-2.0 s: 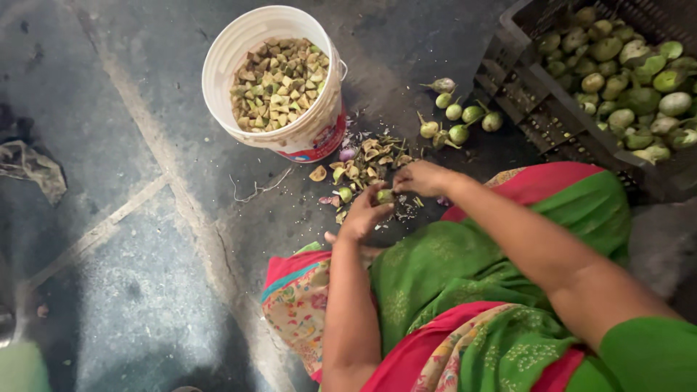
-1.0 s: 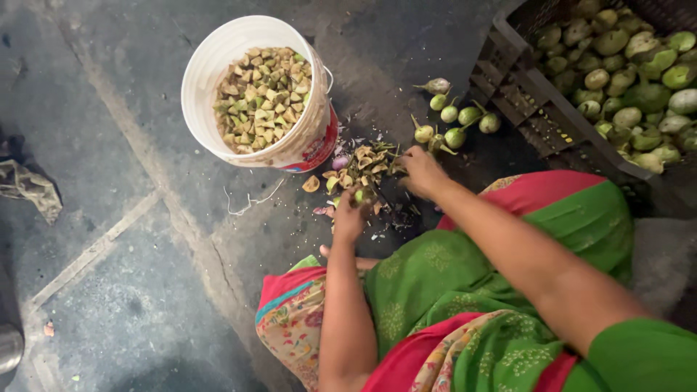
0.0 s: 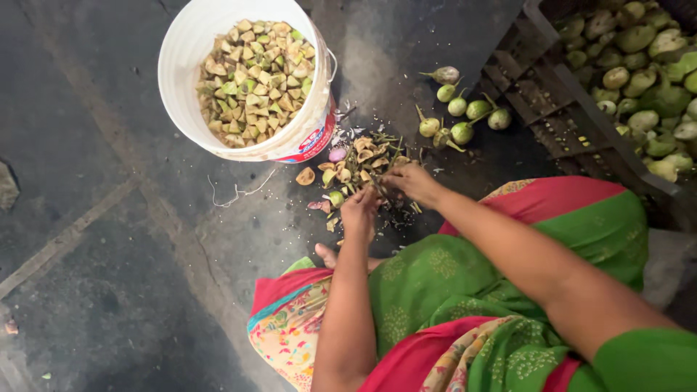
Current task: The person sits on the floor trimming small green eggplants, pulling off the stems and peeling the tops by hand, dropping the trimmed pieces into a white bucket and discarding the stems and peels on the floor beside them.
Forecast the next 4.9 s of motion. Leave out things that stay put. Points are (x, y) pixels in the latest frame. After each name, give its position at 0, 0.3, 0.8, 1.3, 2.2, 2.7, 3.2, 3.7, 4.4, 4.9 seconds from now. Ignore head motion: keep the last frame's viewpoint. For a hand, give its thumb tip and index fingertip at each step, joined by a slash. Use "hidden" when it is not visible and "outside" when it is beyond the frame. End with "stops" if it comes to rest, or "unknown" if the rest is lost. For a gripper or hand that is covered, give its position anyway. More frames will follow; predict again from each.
small green eggplant: (380, 183) (372, 177) (387, 175) (376, 178) (385, 141) (389, 175) (393, 188) (410, 183) (380, 182) (379, 183)
left hand: (371, 184)/(377, 183) (367, 178)/(367, 173) (369, 182)/(372, 177) (379, 186)/(366, 172) (345, 171)/(338, 164) (368, 185)/(371, 175) (360, 186)/(374, 174) (377, 188)/(380, 174) (381, 189)/(369, 171) (377, 191)/(372, 179)
right hand: (382, 178)/(380, 182) (378, 164)/(374, 166) (394, 175)/(381, 162) (389, 183)/(379, 170) (390, 149)/(383, 141) (398, 170)/(379, 162) (393, 183)/(383, 179) (405, 187)/(401, 172) (388, 188)/(380, 176) (390, 184)/(385, 172)

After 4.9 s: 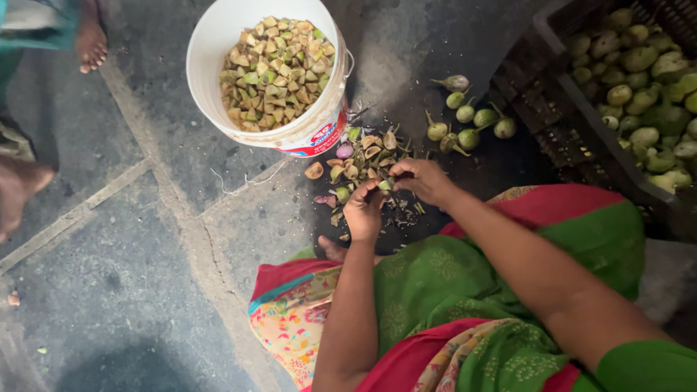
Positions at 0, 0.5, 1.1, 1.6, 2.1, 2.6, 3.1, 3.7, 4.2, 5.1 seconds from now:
small green eggplant: (386, 185) (389, 149) (390, 178) (385, 180) (398, 194) (390, 201) (384, 184) (385, 197) (383, 119) hidden
left hand: (383, 193)/(379, 181) (354, 174)/(351, 173) (389, 186)/(383, 172) (384, 185)/(379, 177) (396, 204)/(383, 197) (388, 199)/(375, 173) (381, 187)/(378, 180) (382, 200)/(380, 200) (386, 199)/(382, 194) (408, 194)/(394, 192)
right hand: (397, 186)/(392, 175) (393, 156)/(388, 147) (397, 173)/(389, 167) (390, 178)/(385, 170) (390, 181)/(384, 187) (390, 191)/(390, 192) (394, 179)/(390, 176) (386, 188)/(386, 190) (382, 130)/(385, 133) (455, 136)/(455, 124)

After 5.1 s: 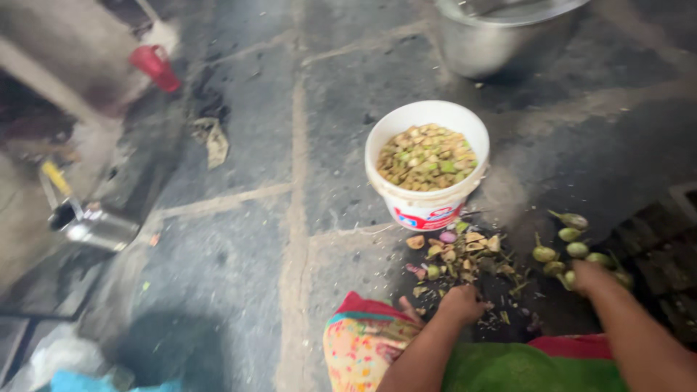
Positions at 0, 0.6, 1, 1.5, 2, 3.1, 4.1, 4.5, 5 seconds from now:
small green eggplant: (574, 279) (485, 286) (471, 292) (469, 286) (448, 288) (474, 289) (490, 277) (483, 292) (475, 283)
left hand: (496, 305)/(480, 299) (495, 297)/(488, 276) (478, 307)/(470, 282) (465, 295)/(466, 271) (453, 295)/(449, 278) (468, 298)/(466, 282) (460, 296)/(459, 277) (476, 294)/(473, 278) (473, 291)/(471, 274)
right hand: (560, 273)/(562, 262) (489, 303)/(484, 277) (487, 295)/(486, 290) (484, 285)/(485, 281) (502, 292)/(505, 286) (483, 295)/(477, 281) (499, 272)/(484, 264) (486, 301)/(484, 285) (486, 291)/(483, 277)

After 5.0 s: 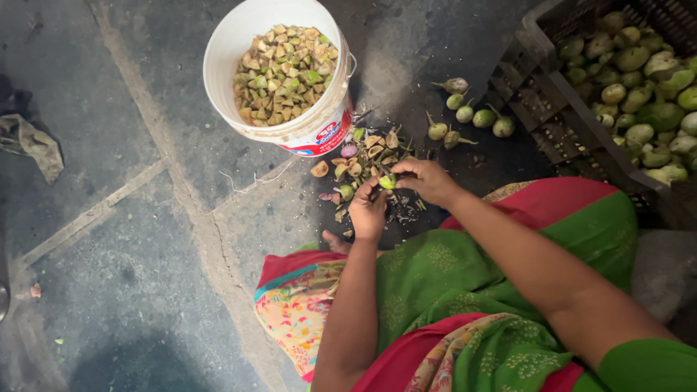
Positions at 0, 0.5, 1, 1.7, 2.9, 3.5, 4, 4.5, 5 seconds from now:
small green eggplant: (388, 182) (388, 186) (399, 163) (388, 182) (390, 186) (387, 184) (398, 188) (385, 199) (390, 181)
left hand: (388, 190)/(381, 175) (388, 196)/(385, 186) (356, 183)/(352, 172) (385, 190)/(382, 180) (395, 194)/(391, 185) (385, 191)/(382, 179) (386, 192)/(382, 185) (387, 191)/(383, 173) (389, 189)/(379, 177)
right hand: (399, 185)/(393, 173) (400, 189)/(395, 180) (402, 168)/(395, 158) (397, 184)/(393, 176) (397, 188)/(391, 175) (396, 179)/(392, 175) (396, 189)/(397, 181) (397, 191)/(395, 184) (401, 187)/(396, 178)

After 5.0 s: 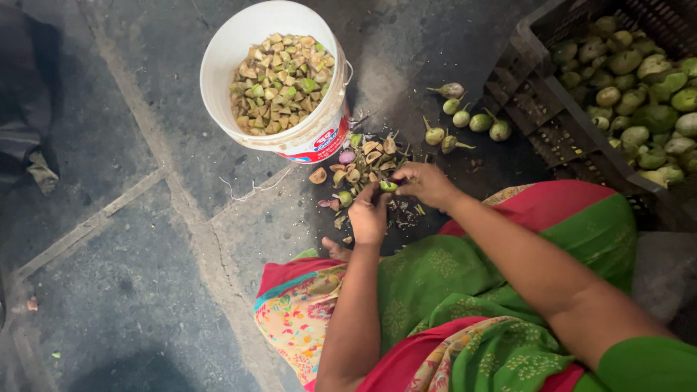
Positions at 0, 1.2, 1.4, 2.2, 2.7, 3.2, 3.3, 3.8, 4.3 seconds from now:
small green eggplant: (389, 186) (388, 196) (396, 192) (403, 179) (417, 204) (306, 21) hidden hidden hidden
left hand: (388, 194)/(378, 183) (392, 198)/(387, 193) (393, 199)/(389, 191) (390, 182)/(388, 179) (405, 203)/(391, 196) (386, 198)/(377, 192) (388, 194)/(375, 191) (396, 199)/(385, 196) (386, 199)/(384, 193)
right hand: (399, 192)/(395, 183) (393, 191)/(392, 192) (398, 190)/(391, 181) (404, 181)/(393, 177) (410, 203)/(411, 200) (335, 70)/(346, 0) (357, 95)/(363, 49) (405, 211)/(401, 194) (392, 198)/(389, 185)

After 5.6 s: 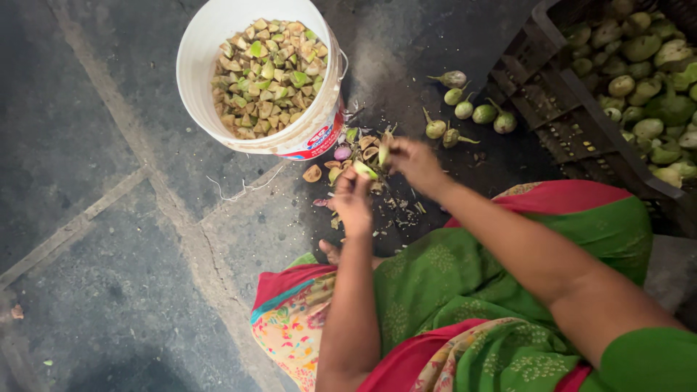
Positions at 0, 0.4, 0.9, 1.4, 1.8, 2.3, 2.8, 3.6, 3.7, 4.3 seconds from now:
green eggplant half: (383, 154) (391, 187) (384, 180) (386, 173) (392, 180) (392, 179) (386, 174) (386, 188) (382, 184) (382, 183)
left hand: (365, 175)/(360, 169) (376, 184)/(373, 177) (383, 188)/(379, 179) (385, 181)/(380, 174) (385, 178)/(385, 177) (396, 190)/(386, 183) (384, 179)/(380, 175) (404, 189)/(390, 183) (397, 183)/(386, 177) (383, 190)/(376, 173)
right hand: (389, 162)/(383, 151) (397, 188)/(390, 182) (391, 181)/(387, 174) (393, 174)/(391, 169) (390, 172)/(386, 174) (397, 181)/(390, 172) (389, 174)/(383, 169) (385, 168)/(383, 182) (381, 166)/(380, 180) (389, 191)/(388, 178)

